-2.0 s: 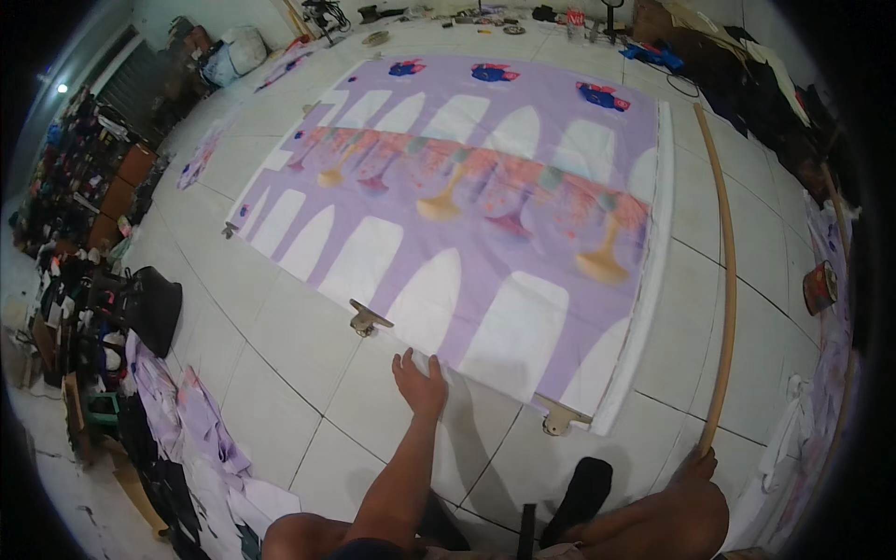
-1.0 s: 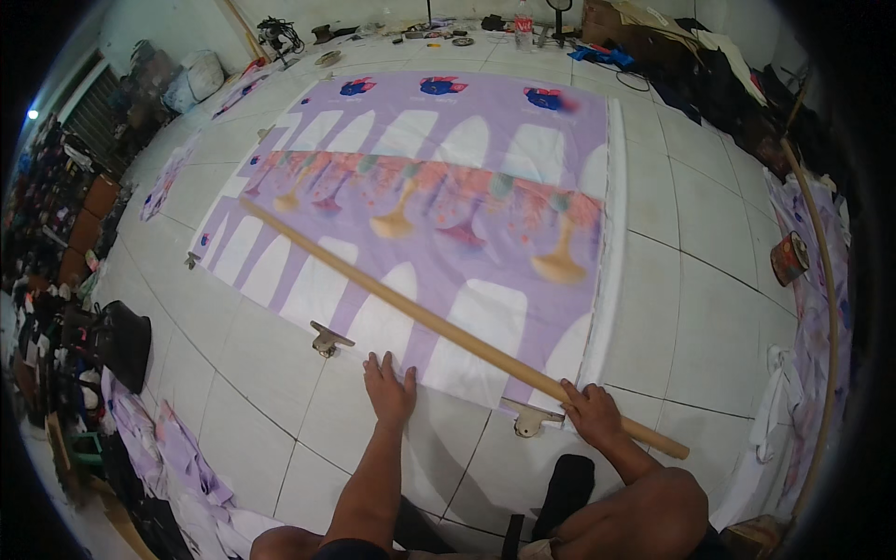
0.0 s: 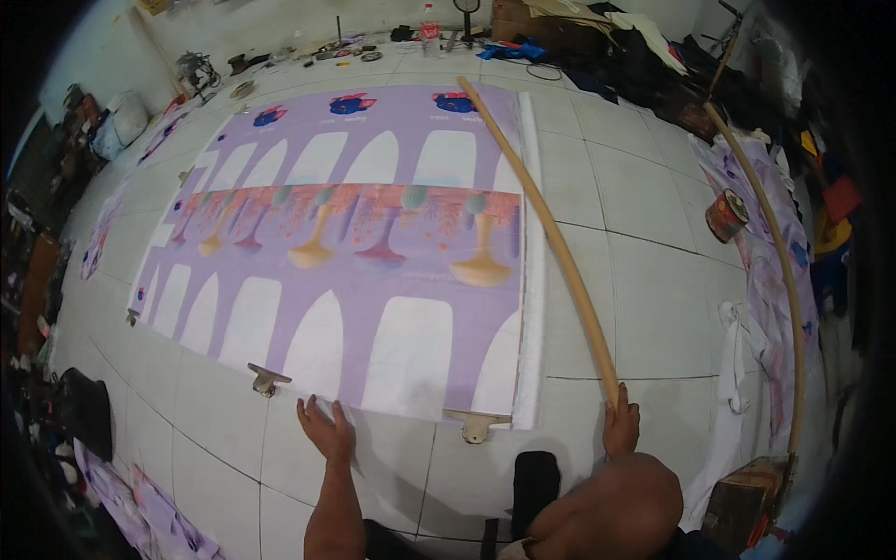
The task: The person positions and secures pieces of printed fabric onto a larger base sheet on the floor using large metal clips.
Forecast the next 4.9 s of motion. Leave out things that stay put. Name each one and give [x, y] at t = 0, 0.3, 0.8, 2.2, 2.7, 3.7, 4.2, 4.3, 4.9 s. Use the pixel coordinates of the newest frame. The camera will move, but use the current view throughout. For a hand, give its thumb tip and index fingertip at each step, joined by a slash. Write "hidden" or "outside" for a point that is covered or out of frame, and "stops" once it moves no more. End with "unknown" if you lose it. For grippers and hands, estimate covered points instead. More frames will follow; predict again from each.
long wooden stick: [560, 249] [609, 254] [445, 211] [336, 230] [373, 169] [394, 288] [518, 240] [528, 240] [617, 255]
left hand: [334, 405]/[311, 398] [329, 405]/[308, 400] [309, 392]/[285, 387] [333, 395]/[304, 387] [333, 394]/[303, 385] [343, 395]/[315, 382] [326, 387]/[304, 391] [322, 385]/[302, 391] [332, 385]/[315, 390]
right hand: [611, 408]/[624, 386] [624, 413]/[639, 394] [567, 348]/[569, 319] [442, 257]/[429, 235] [435, 217]/[434, 200] [503, 373]/[501, 348] [577, 391]/[587, 369] [581, 397]/[593, 375] [623, 405]/[638, 389]

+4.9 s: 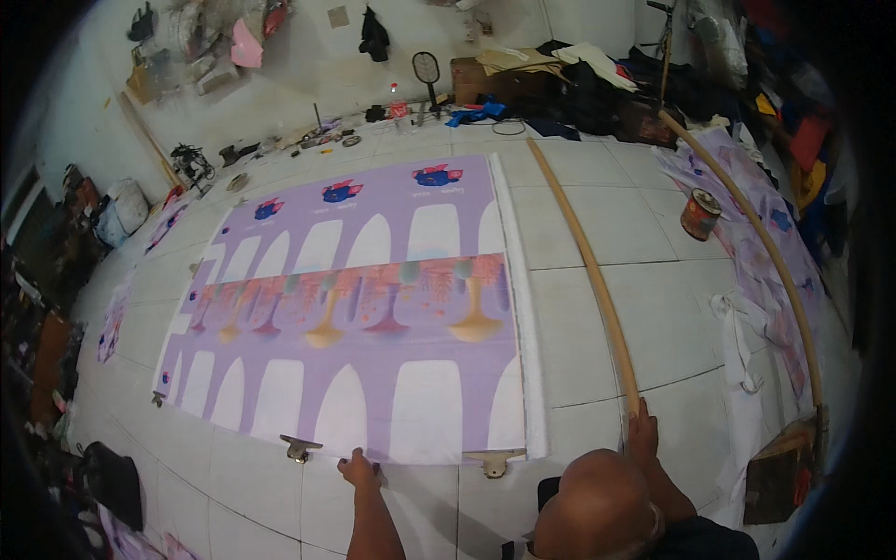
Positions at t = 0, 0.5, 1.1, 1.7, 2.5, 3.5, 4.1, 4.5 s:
long wooden stick: [598, 284] [440, 399] [577, 303] [617, 236] stops
left hand: [358, 448]/[343, 455] [423, 452]/[392, 437] [424, 458]/[401, 446] [365, 457]/[355, 458] outside/[424, 543] unknown
right hand: [632, 417]/[644, 399] [549, 441]/[544, 419] [623, 403]/[630, 382] [600, 398]/[608, 374] [574, 510]/[569, 495] outside outside [105, 383]/[130, 388]

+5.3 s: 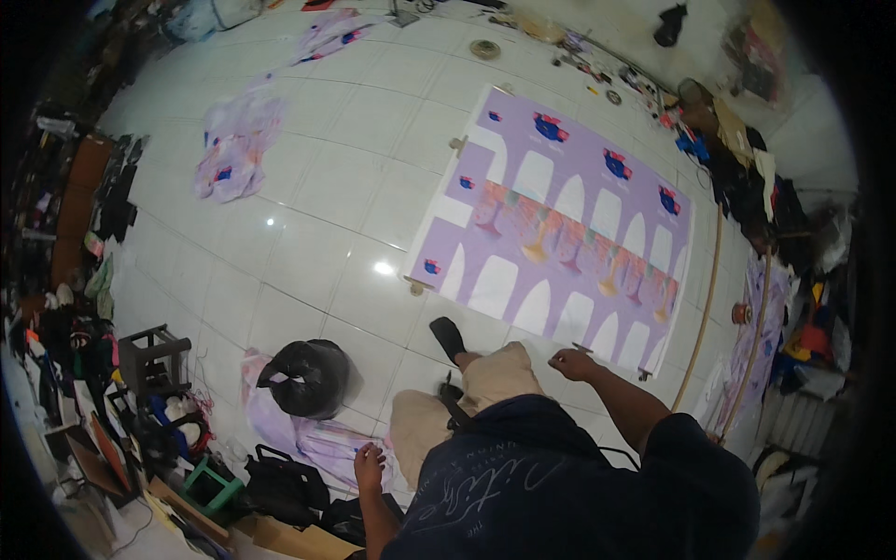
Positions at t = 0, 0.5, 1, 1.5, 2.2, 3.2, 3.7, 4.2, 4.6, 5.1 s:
thin lilac printed fabric sheet: [234, 154] [234, 154] [234, 154] [228, 161] [141, 138] [191, 156] [275, 194] [415, 249] [492, 312] [613, 398]
left hand: [374, 448]/[374, 445] [341, 428]/[344, 429] [195, 264]/[199, 267] [244, 196]/[238, 197] [136, 199]/[136, 198] [182, 211]/[196, 199] [200, 96]/[228, 84] [411, 140]/[464, 123] [615, 202]/[687, 170] [796, 174]/[800, 162]
right hand: [550, 362]/[556, 361] [430, 265]/[444, 265] [262, 220]/[275, 215] [238, 161]/[247, 155] [244, 186]/[255, 179] [162, 190]/[176, 176] [297, 332]/[316, 346] [362, 281]/[381, 285] [552, 468]/[556, 462] [613, 520]/[627, 524]

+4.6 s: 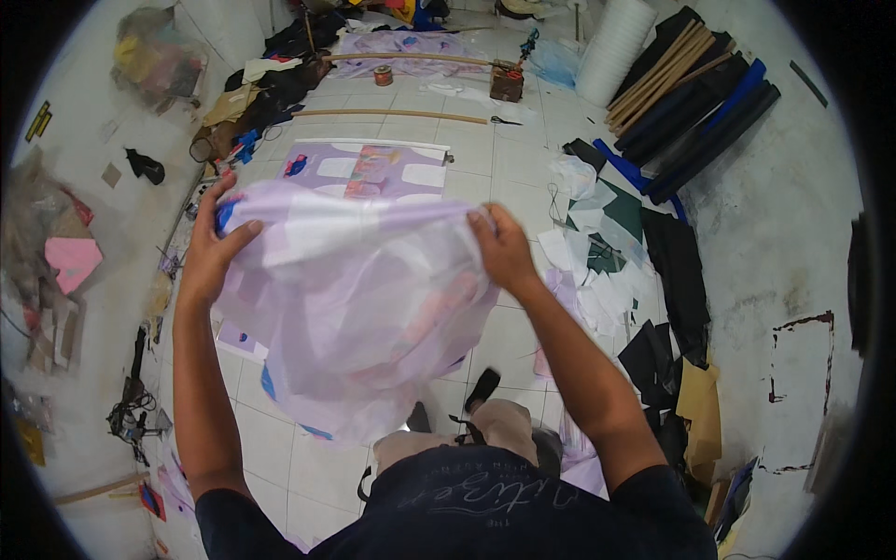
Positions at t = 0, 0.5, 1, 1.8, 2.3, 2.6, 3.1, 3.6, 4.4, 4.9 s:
thin lilac printed fabric sheet: [357, 301] [421, 188] [392, 159] [421, 161] [421, 162] [427, 168] [441, 175] [427, 138] [429, 179] [443, 195]
left hand: [258, 229]/[236, 180] [229, 87]/[221, 82] [156, 192]/[159, 196] [421, 370]/[398, 367] [480, 370]/[470, 373] [476, 383]/[463, 383] [497, 408]/[486, 410] [491, 175]/[454, 179] [455, 209]/[426, 225] [525, 459]/[501, 497]
right hand: [470, 218]/[472, 217] [538, 144]/[538, 129] [505, 54]/[500, 49] [535, 121]/[528, 122] [518, 103]/[515, 102] [528, 101]/[524, 101] [544, 97]/[538, 94] [491, 151]/[480, 153] [476, 179]/[455, 186] [478, 169]/[474, 167]

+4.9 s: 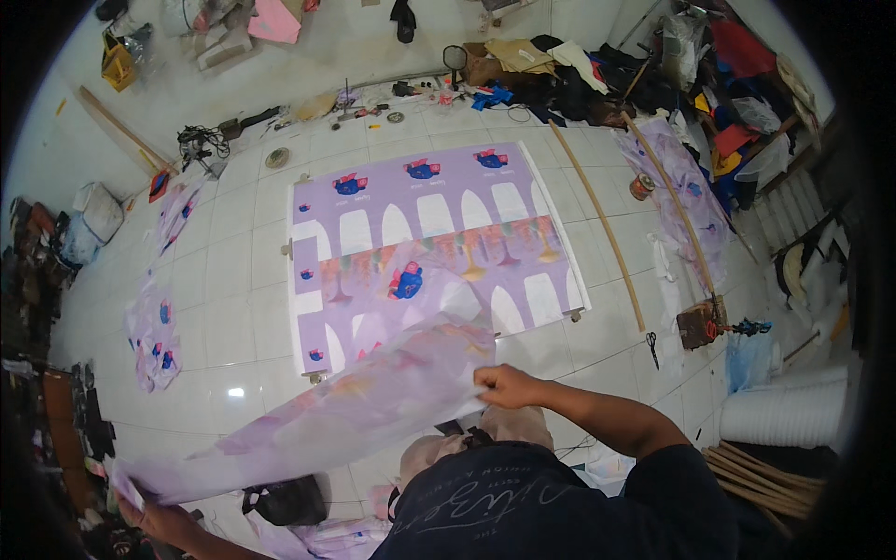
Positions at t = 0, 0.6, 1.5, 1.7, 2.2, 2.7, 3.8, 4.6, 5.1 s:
thin lilac printed fabric sheet: [385, 385] [403, 372] [471, 356] [462, 327] [420, 210] [481, 112] [454, 239] [444, 268] [460, 263]
left hand: [133, 486]/[121, 473] [401, 461]/[398, 446] [290, 503]/[285, 493] [278, 442]/[278, 442] [158, 197]/[149, 203] [71, 294]/[59, 281] [325, 357]/[322, 352] [334, 361]/[328, 363] [378, 351]/[372, 352]
right hand: [476, 402]/[482, 393] [466, 405]/[469, 389] [623, 338]/[621, 322] [599, 273]/[596, 261] [586, 89]/[585, 83] [709, 94]/[715, 87] [581, 267]/[579, 257] [560, 302]/[558, 294] [566, 293]/[567, 286]

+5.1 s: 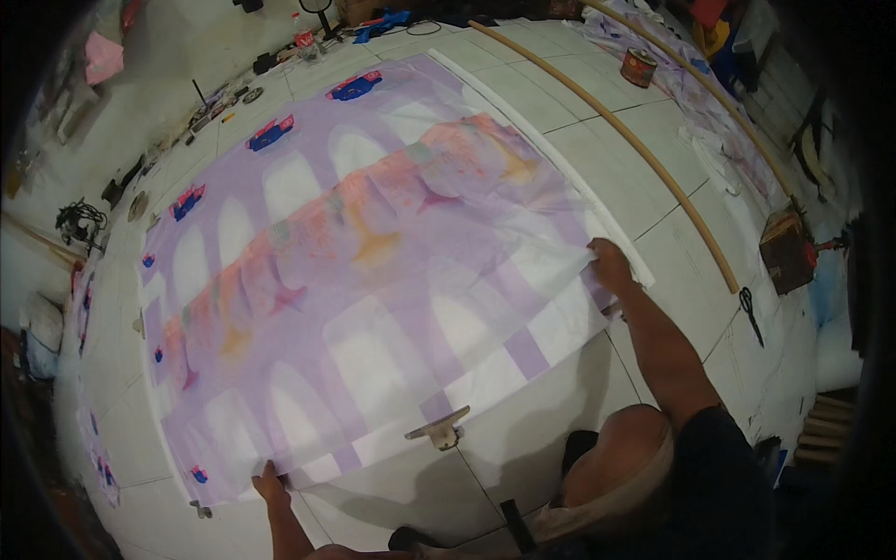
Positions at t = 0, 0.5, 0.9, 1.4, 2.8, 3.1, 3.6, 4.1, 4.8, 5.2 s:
thin lilac printed fabric sheet: [350, 266] [371, 269] [371, 257] [382, 252] [390, 283] [401, 273] [404, 266] [417, 249] [414, 249] [421, 243]
left hand: [268, 459]/[264, 459] [268, 462]/[266, 462] [187, 410]/[186, 408] [234, 448]/[239, 449] [244, 466]/[242, 473] [218, 449]/[200, 445] [421, 338]/[405, 314] [475, 293]/[449, 265] [488, 289]/[463, 257] [487, 289]/[462, 256]
right hand: [596, 262]/[593, 247] [624, 284]/[619, 268] [595, 165]/[594, 160] [628, 252]/[617, 236] [635, 296]/[621, 283] [629, 298]/[624, 277] [649, 267]/[648, 254] [530, 223]/[526, 203] unknown

